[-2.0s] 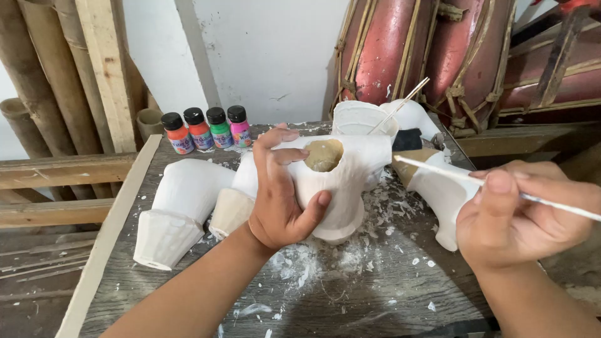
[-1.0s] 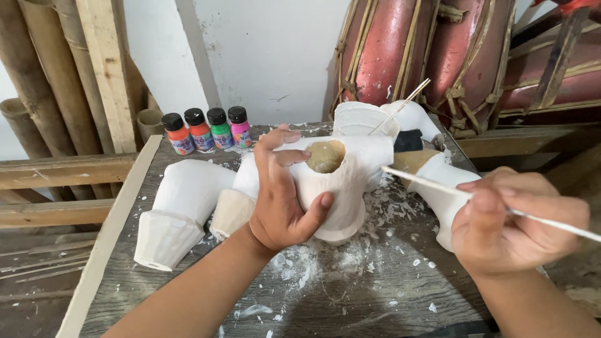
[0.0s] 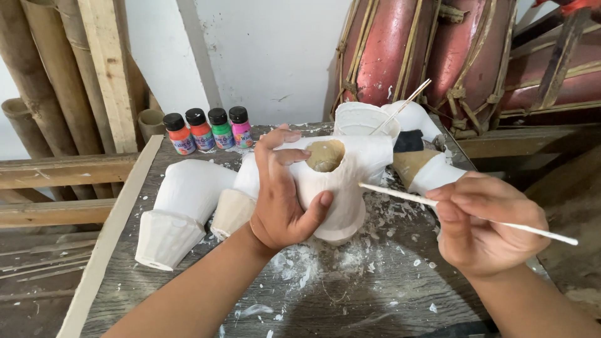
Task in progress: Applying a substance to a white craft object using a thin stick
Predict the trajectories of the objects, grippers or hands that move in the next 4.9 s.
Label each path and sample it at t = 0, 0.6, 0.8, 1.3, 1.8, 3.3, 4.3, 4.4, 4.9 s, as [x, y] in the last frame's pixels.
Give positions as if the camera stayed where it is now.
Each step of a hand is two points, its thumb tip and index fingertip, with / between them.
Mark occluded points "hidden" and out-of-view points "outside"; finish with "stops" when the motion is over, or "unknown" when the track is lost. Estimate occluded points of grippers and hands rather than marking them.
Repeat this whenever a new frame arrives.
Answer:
thin white paintbrush: [469, 213] [497, 189] [485, 207] [476, 212] [481, 193] [489, 197] [487, 209] [476, 211] [494, 194]
right hand: [444, 204]/[463, 200] [483, 173]/[505, 176] [463, 191]/[488, 192] [454, 198]/[479, 197] [461, 181]/[479, 184] [482, 188]/[508, 191] [464, 198]/[494, 199] [453, 199]/[476, 195] [477, 177]/[497, 180]

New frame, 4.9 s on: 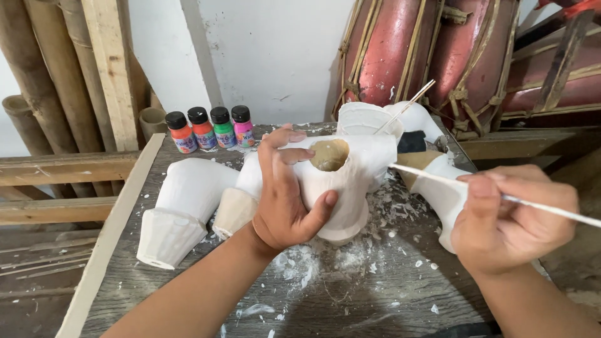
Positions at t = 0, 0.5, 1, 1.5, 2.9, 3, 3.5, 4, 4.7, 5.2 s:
white hollow puppet torso with neck hole: [338, 180] [339, 182] [339, 182] [339, 182] [339, 182] [340, 182] [339, 183] [340, 183] [351, 195] [352, 194]
thin white paintbrush: [498, 195] [467, 217] [459, 219] [471, 216] [505, 197] [504, 196] [496, 211] [521, 129] [387, 101] [401, 114]
left hand: [332, 195]/[311, 157] [335, 199]/[314, 157] [335, 199]/[313, 159] [336, 200]/[314, 159] [336, 198]/[314, 158] [337, 198]/[315, 157] [336, 199]/[314, 158] [338, 203]/[316, 158] [346, 229]/[332, 173] [349, 224]/[333, 171]
right hand: [481, 178]/[501, 181] [443, 215]/[451, 204] [438, 213]/[448, 207] [448, 210]/[455, 198] [509, 183]/[512, 184] [516, 183]/[526, 187] [486, 205]/[505, 200] [526, 118]/[569, 118] [372, 95]/[384, 100] [371, 126]/[362, 124]

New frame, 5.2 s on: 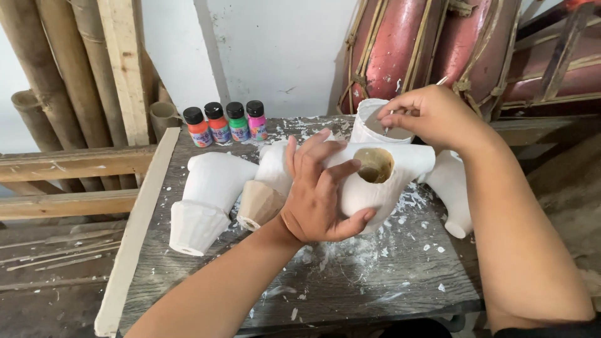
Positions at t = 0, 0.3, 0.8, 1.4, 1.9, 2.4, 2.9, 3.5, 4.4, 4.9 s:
thin white paintbrush: [413, 109] [411, 107] [409, 110] [409, 111] [418, 114] [428, 118] [428, 116] [428, 120] [442, 94] [446, 134]
left hand: [371, 212]/[356, 164] [372, 207]/[354, 161] [374, 208]/[356, 160] [373, 209]/[358, 161] [374, 209]/[359, 161] [374, 216]/[361, 160] [377, 211]/[337, 155] [373, 220]/[322, 149] [344, 193]/[319, 131] [361, 203]/[316, 135]
right hand: [385, 120]/[375, 118] [381, 124]/[379, 122] [380, 124]/[377, 121] [379, 122]/[375, 117] [384, 123]/[381, 123] [394, 129]/[389, 131] [388, 129]/[385, 127] [403, 141]/[386, 131] [486, 48]/[487, 30] [509, 117]/[524, 112]

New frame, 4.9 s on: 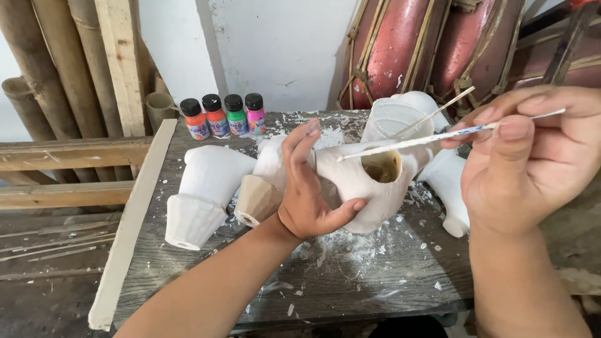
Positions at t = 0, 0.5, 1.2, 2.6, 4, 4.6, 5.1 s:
white hollow puppet torso with neck hole: [373, 183] [375, 180] [359, 165] [353, 165] stops
thin white paintbrush: [451, 134] [499, 128] [467, 118] [432, 142] [445, 144] [443, 153] [451, 153]
left hand: [361, 203]/[317, 132] [390, 228]/[371, 168] [351, 179]/[336, 142] [349, 180]/[332, 146] stops
right hand: [518, 119]/[533, 113] [569, 85]/[560, 83] [551, 102]/[536, 102] [454, 143]/[450, 113] [445, 152]/[447, 139] [439, 159]/[447, 151] [442, 158]/[450, 152]

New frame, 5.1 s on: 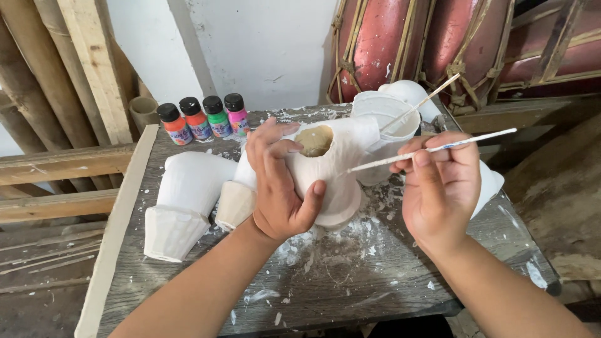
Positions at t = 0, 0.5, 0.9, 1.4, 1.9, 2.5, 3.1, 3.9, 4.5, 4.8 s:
thin white paintbrush: [431, 150] [440, 154] [434, 166] [438, 171] [445, 162] [464, 153] [475, 186] [484, 185] [447, 186] [459, 164]
right hand: [421, 156]/[430, 149] [425, 159]/[437, 153] [419, 172]/[431, 161] [418, 174]/[434, 166] [422, 164]/[436, 159] [444, 153]/[460, 152] [449, 177]/[470, 177] [454, 175]/[480, 178] [423, 184]/[440, 180] [438, 164]/[454, 163]

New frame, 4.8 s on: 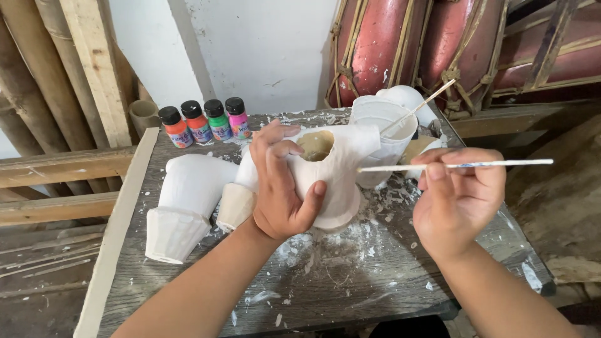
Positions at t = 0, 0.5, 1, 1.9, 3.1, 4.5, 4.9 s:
thin white paintbrush: [455, 165] [446, 174] [436, 177] [430, 171] [445, 158] [443, 150] [445, 149]
right hand: [436, 165]/[451, 164] [428, 175]/[441, 172] [416, 180]/[431, 176] [414, 175]/[428, 169] [427, 160]/[442, 158] [424, 151]/[437, 149] [428, 150]/[439, 148]

